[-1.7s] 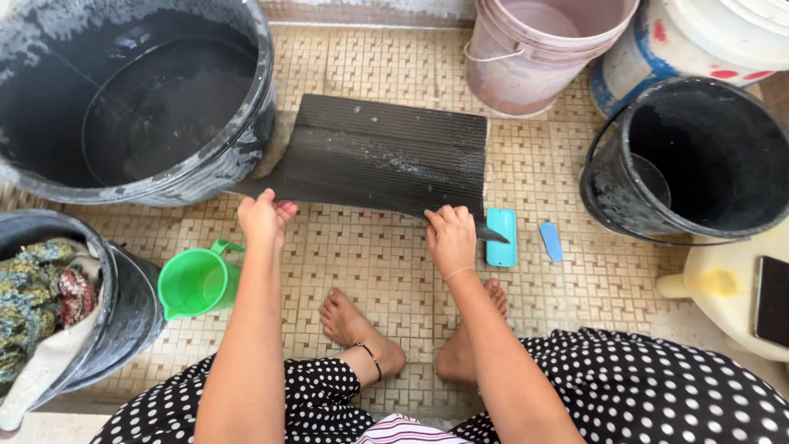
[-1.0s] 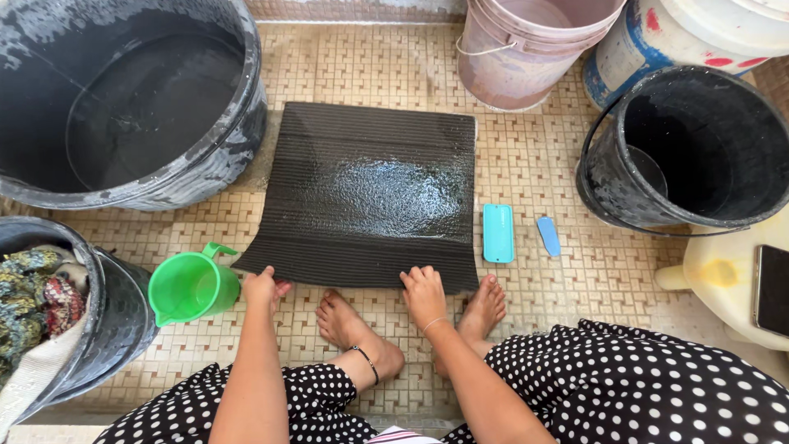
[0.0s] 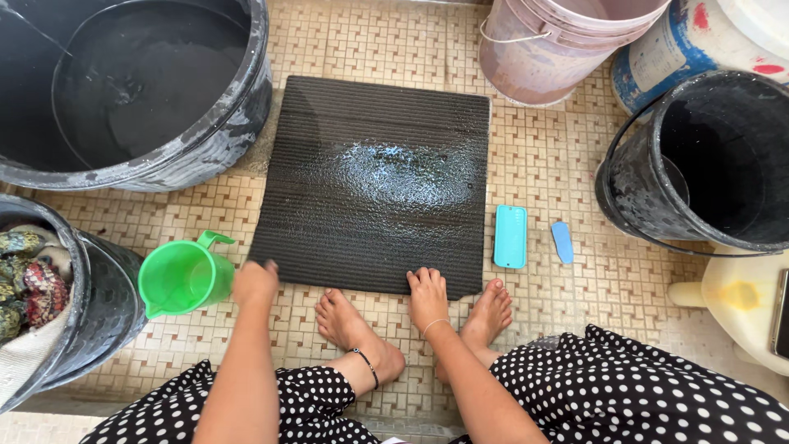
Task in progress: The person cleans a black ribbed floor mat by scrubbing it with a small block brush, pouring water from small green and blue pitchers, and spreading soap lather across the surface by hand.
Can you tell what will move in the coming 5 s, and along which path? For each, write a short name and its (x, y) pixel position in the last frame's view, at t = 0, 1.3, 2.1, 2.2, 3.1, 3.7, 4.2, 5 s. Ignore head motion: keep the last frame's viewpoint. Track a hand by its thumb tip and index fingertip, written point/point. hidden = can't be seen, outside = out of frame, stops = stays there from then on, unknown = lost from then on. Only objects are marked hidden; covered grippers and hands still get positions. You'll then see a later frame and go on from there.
black ribbed floor mat: (376, 185) (376, 179) (376, 179) (376, 179) (376, 179) (376, 179) (376, 179) (368, 135)
green plastic pitcher: (185, 277) hidden (145, 87) (145, 58) (412, 309) (278, 251) (178, 282) (167, 302)
right hand: (414, 293)/(409, 272) (392, 223)/(397, 210) (387, 216)/(390, 204) (389, 214)/(393, 203) (468, 259)/(462, 245) (372, 268)/(374, 258) (395, 301)/(398, 269) (437, 181)/(435, 168)

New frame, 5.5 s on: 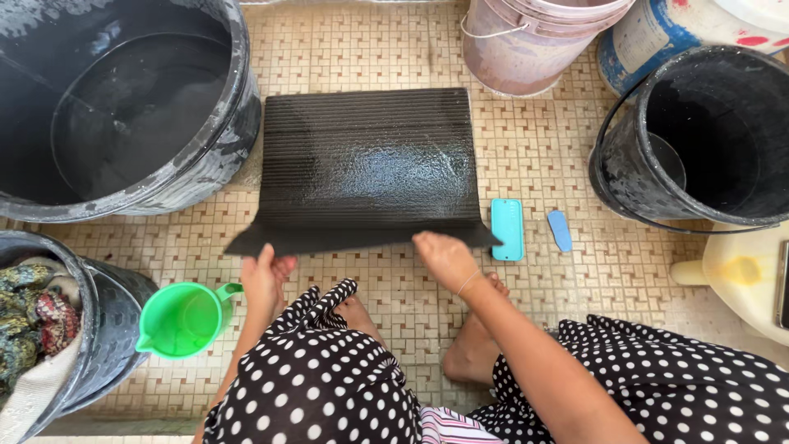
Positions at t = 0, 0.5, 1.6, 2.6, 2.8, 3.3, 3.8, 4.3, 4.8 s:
green plastic pitcher: (185, 319) (185, 319) (214, 288) (161, 168) (165, 171) (154, 92) (350, 178) (369, 216) (339, 197)
left hand: (268, 248)/(270, 251) (280, 273)/(284, 277) (239, 327)/(244, 292) (168, 169)/(169, 173) (188, 169)/(187, 176) (131, 126)/(145, 112) (326, 197)/(352, 188) (345, 243)/(370, 234) (302, 226)/(343, 210)
right hand: (426, 251)/(418, 237) (417, 286)/(409, 269) (412, 267)/(412, 265) (379, 223)/(375, 213) (368, 220)/(364, 212) (364, 205)/(362, 200) (414, 185)/(413, 177) (402, 180)/(406, 189) (453, 178)/(450, 173)

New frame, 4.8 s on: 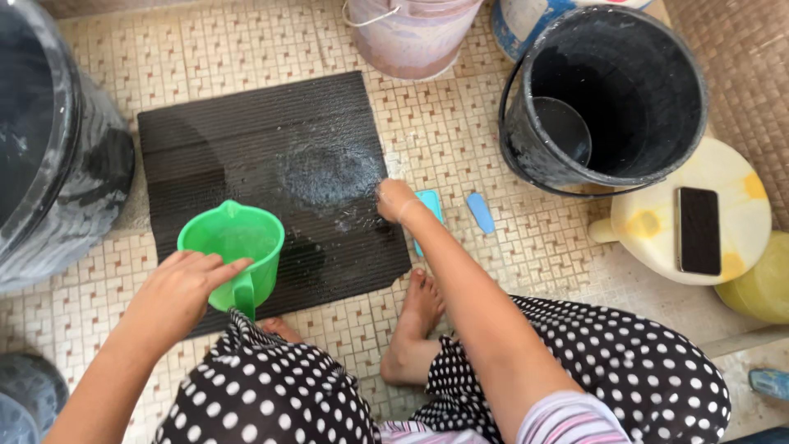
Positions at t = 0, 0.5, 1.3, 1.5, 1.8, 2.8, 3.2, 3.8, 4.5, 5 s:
green plastic pitcher: (234, 253) (238, 253) (241, 254) (250, 249) (268, 231) (275, 225) (264, 228) (253, 236) (241, 243) (233, 249)
left hand: (200, 290)/(249, 260) (209, 280)/(249, 253) (218, 282)/(256, 253) (229, 272)/(260, 249) (251, 245)/(275, 230) (259, 235)/(275, 220) (247, 239)/(265, 226) (230, 247)/(250, 234) (215, 248)/(229, 235) (211, 243)/(228, 233)
right hand: (375, 190)/(372, 185) (323, 267)/(278, 227) (281, 295)/(319, 308) (303, 291)/(319, 303) (391, 206)/(382, 186) (659, 238)/(714, 243) (654, 245)/(710, 239) (661, 250)/(711, 236) (672, 244)/(745, 214) (524, 261)/(524, 227)

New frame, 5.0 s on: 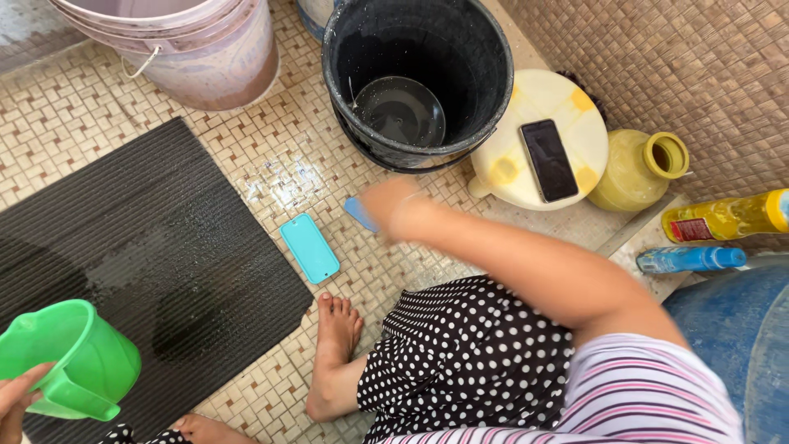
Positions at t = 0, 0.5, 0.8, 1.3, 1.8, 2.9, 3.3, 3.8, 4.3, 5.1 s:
green plastic pitcher: (68, 359) (59, 358) (60, 361) (59, 390) outside (90, 384) (108, 412) outside outside outside
turquoise block brush: (309, 248) (297, 240) (291, 239) (304, 225) stops
blue soap bar: (357, 212) (357, 212) (357, 212) (360, 207) (362, 202) (245, 268) (199, 284) (165, 267) (106, 235) (165, 185)
left hand: (29, 368)/(50, 345) (51, 350)/(30, 323) (331, 346)/(337, 306) (264, 347)/(264, 309) outside outside/(111, 401) outside/(134, 414) outside outside (223, 311)/(152, 290)
right hand: (393, 245)/(384, 208) (303, 280)/(275, 235) (301, 274)/(270, 240) (330, 201)/(322, 179) (363, 193)/(361, 174) (242, 238)/(239, 228) (189, 257)/(198, 230) (188, 254)/(162, 230) (159, 231)/(104, 218) (203, 191)/(165, 197)

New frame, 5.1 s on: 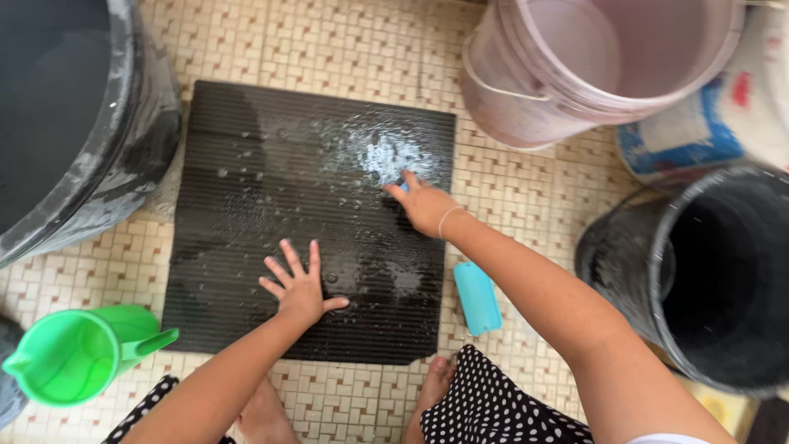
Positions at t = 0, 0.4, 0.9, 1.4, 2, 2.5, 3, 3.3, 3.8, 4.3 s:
blue soap bar: (404, 186) (349, 204) (393, 210) (376, 199) (419, 176) (412, 287) (375, 272) (397, 162) (408, 179) (408, 179)
left hand: (347, 303)/(311, 241) (350, 300)/(320, 235) (340, 290)/(303, 266) (330, 295)/(300, 273) stops
right hand: (419, 207)/(387, 186) (366, 219)/(333, 208) (387, 240)/(369, 225) (402, 220)/(373, 205) (423, 197)/(415, 187) (413, 317)/(393, 317) (379, 300)/(377, 302) (426, 188)/(404, 173) (391, 216)/(378, 203) (377, 234)/(356, 216)

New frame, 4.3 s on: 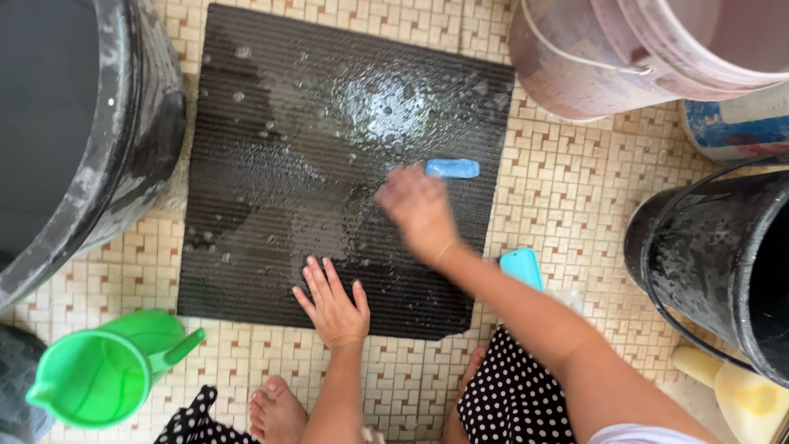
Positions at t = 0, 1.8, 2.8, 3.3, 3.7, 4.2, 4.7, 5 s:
blue soap bar: (452, 168) hidden (300, 224) (308, 214) (433, 133) (331, 229) (402, 209) (249, 384)
left hand: (357, 282)/(323, 259) (355, 283)/(322, 259) (354, 285)/(321, 262) (354, 284)/(321, 260) (361, 282)/(324, 262) (301, 298)/(272, 280) (228, 313)/(198, 298) (242, 313)/(211, 296)
right hand: (410, 215)/(386, 197) (383, 218)/(368, 206) (320, 230)/(306, 220) (328, 221)/(304, 209) (431, 145)/(419, 121) (349, 235)/(328, 218) (397, 205)/(390, 179) (282, 336)/(266, 319)

